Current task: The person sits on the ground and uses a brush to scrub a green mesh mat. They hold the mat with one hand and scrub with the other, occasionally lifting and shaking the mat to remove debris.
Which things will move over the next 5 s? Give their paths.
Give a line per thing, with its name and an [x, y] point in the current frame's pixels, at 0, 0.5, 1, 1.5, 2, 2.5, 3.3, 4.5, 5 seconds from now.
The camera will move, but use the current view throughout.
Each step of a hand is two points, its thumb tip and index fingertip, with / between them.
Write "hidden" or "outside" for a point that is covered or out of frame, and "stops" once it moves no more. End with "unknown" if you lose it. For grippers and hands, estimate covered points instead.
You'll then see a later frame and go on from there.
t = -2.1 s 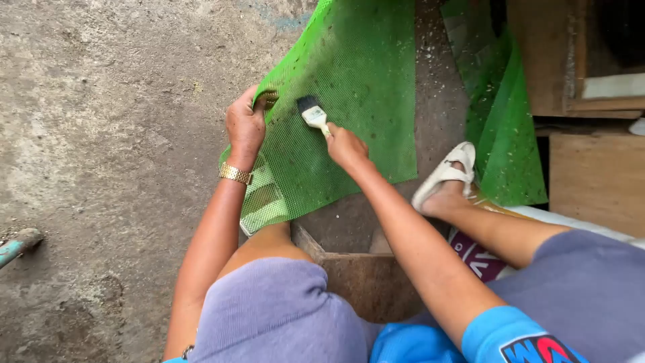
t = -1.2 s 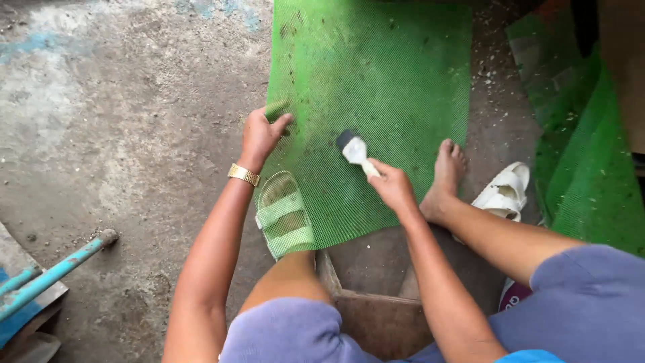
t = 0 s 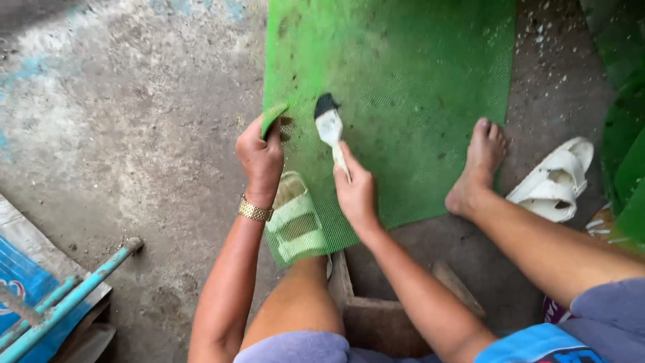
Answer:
green mesh mat: [383, 106] [401, 116] [388, 114] [394, 118] [398, 122] [397, 109] [396, 110] [423, 130] [424, 127]
white brush with black bristles: [331, 129] [334, 123] [341, 121] [352, 112] [354, 106] [354, 94] [370, 80] [372, 152] [381, 125]
left hand: [274, 118]/[285, 115] [288, 136]/[301, 121] [272, 126]/[277, 108] [279, 138]/[292, 123] [283, 137]/[296, 121] [287, 138]/[297, 122] [283, 143]/[298, 127] [350, 189]/[352, 187] [341, 183]/[346, 178]
right hand: [338, 172]/[342, 146] [340, 147]/[344, 125] [357, 151]/[358, 132] [367, 131]/[353, 123] [366, 116]/[352, 118] [368, 114]/[355, 110] [379, 103]/[364, 101] [396, 177]/[388, 156] [401, 157]/[399, 133]

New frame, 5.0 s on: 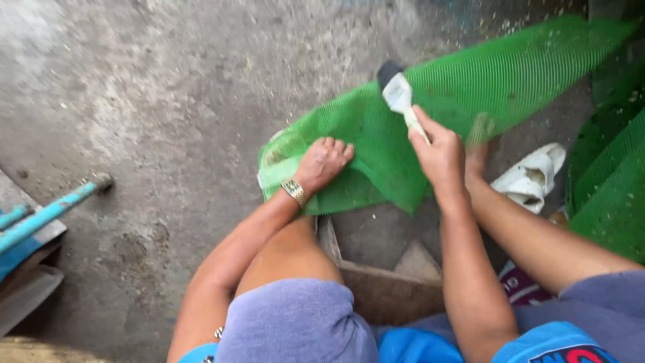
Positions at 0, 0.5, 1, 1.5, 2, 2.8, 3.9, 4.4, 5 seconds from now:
green mesh mat: [433, 111] [422, 111] [415, 108] [418, 111] [412, 114] [412, 113] [418, 106] [414, 110] [412, 113]
white brush with black bristles: [400, 98] [362, 91] [359, 104] [366, 136] [369, 131] [366, 127] [365, 99] [374, 118] [363, 84]
right hand: [414, 132]/[415, 109] [374, 123]/[375, 101] [369, 139]/[367, 118] [375, 173]/[373, 151] [376, 167]/[376, 147] [375, 161]/[376, 140] [376, 132]/[374, 110] [384, 150]/[385, 130] [372, 116]/[374, 93]

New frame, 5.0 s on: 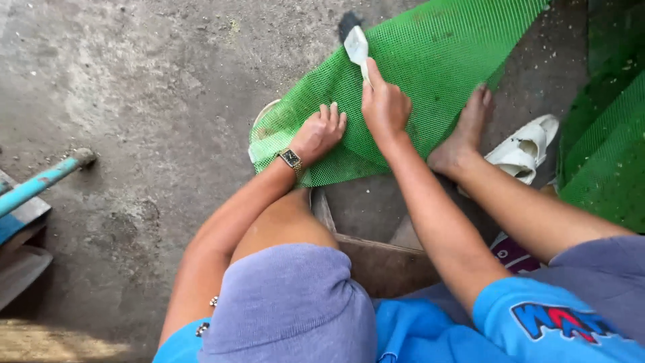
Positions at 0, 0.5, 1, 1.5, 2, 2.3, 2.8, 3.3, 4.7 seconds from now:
green mesh mat: [408, 81] [413, 76] [408, 74] [413, 74] [425, 82] [408, 83] [413, 88] stops
white brush with black bristles: [357, 48] [355, 69] [360, 94] [368, 81] [357, 113] [355, 73] [370, 113] [367, 118] [363, 87]
left hand: [337, 122]/[342, 113] [336, 125]/[341, 114] [342, 133]/[350, 123] [346, 139]/[353, 130] [336, 144]/[343, 137] [341, 145]/[351, 136] [337, 148]/[347, 139] stops
right hand: [367, 84]/[369, 58] [376, 102]/[366, 84] [385, 108]/[376, 104] [390, 92]/[386, 92] [382, 119]/[385, 124] [374, 103]/[365, 84] [390, 127]/[381, 117] [386, 131]/[378, 120] [385, 111]/[378, 95]

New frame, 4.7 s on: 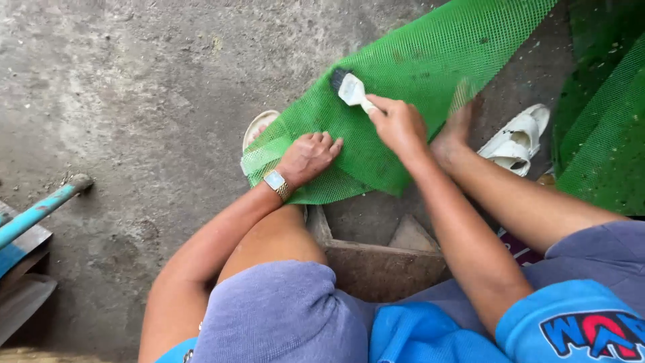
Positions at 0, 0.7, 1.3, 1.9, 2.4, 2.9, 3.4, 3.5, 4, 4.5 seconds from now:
white brush with black bristles: [353, 91] [354, 113] [351, 109] [356, 105] [348, 89] [367, 130] [356, 127] [355, 121] [352, 125] [356, 80]
left hand: [328, 149]/[338, 142] [332, 148]/[338, 141] [337, 154]/[345, 145] [338, 156]/[349, 149] [336, 155]/[348, 147] [336, 156]/[343, 148] [335, 154]/[345, 147] [336, 156]/[345, 148] [335, 154]/[344, 148] [340, 145]/[350, 139]
right hand: [375, 112]/[368, 97] [373, 134]/[370, 124] [371, 128]/[368, 119] [374, 123]/[371, 115] [366, 109]/[362, 101] [392, 163]/[390, 142] [374, 155]/[374, 143] [372, 146]/[373, 135] [368, 152]/[368, 140] [383, 104]/[379, 97]

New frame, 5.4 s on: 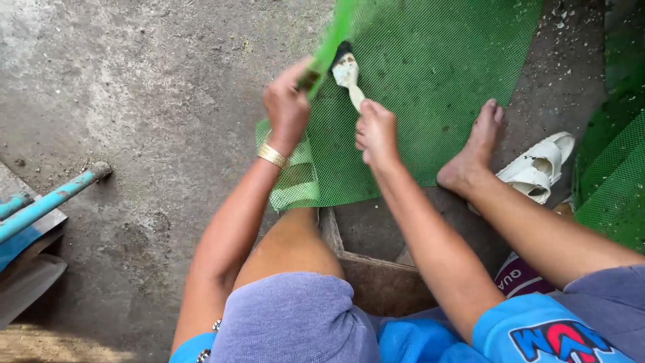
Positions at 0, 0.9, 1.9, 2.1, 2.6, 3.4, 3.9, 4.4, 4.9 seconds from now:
green mesh mat: [403, 86] [405, 86] [394, 87] [392, 90] [396, 86] [388, 91] [395, 94] stops
white brush with black bristles: [348, 75] [360, 73] [346, 56] [362, 85] [361, 85] [360, 93] [362, 82] [350, 68] [344, 68]
left hand: [311, 75]/[317, 59] [301, 66]/[306, 52] [277, 60]/[284, 42] [281, 58]/[283, 46] [288, 67]/[293, 51] [272, 62]/[279, 50] [281, 63]/[286, 46] [284, 67]/[289, 51] [279, 69]/[282, 50]
right hand: [364, 105]/[355, 100] [376, 106]/[365, 105] [367, 93]/[367, 76] [378, 113]/[371, 108] [388, 106]/[372, 111] [387, 121]/[372, 130] [384, 111]/[373, 108] [376, 93]/[359, 100] [370, 95]/[358, 98]

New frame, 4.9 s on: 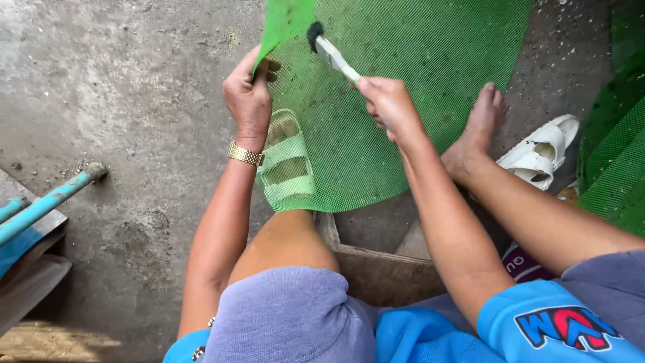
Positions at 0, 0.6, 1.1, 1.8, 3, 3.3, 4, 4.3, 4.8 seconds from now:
green mesh mat: [388, 81] [373, 80] [372, 87] [371, 82] [378, 73] [376, 73] [374, 75] stops
white brush with black bristles: [333, 55] [287, 34] [337, 16] [279, 33] [273, 4] [265, 8] [268, 28] outside outside
left hand: [264, 60]/[266, 40] [250, 61]/[249, 42] [251, 66]/[250, 46] [248, 72]/[244, 56] [238, 56]/[238, 35] [239, 62]/[241, 41] [238, 68]/[233, 49] [238, 68]/[232, 47] [237, 74]/[231, 55]
right hand: [361, 83]/[349, 86] [326, 72]/[321, 63] [361, 49]/[362, 69] [310, 54]/[319, 73] [300, 38]/[290, 13] [298, 54]/[283, 22] [298, 65]/[282, 37] [291, 41]/[281, 18] [287, 19]/[280, 3]

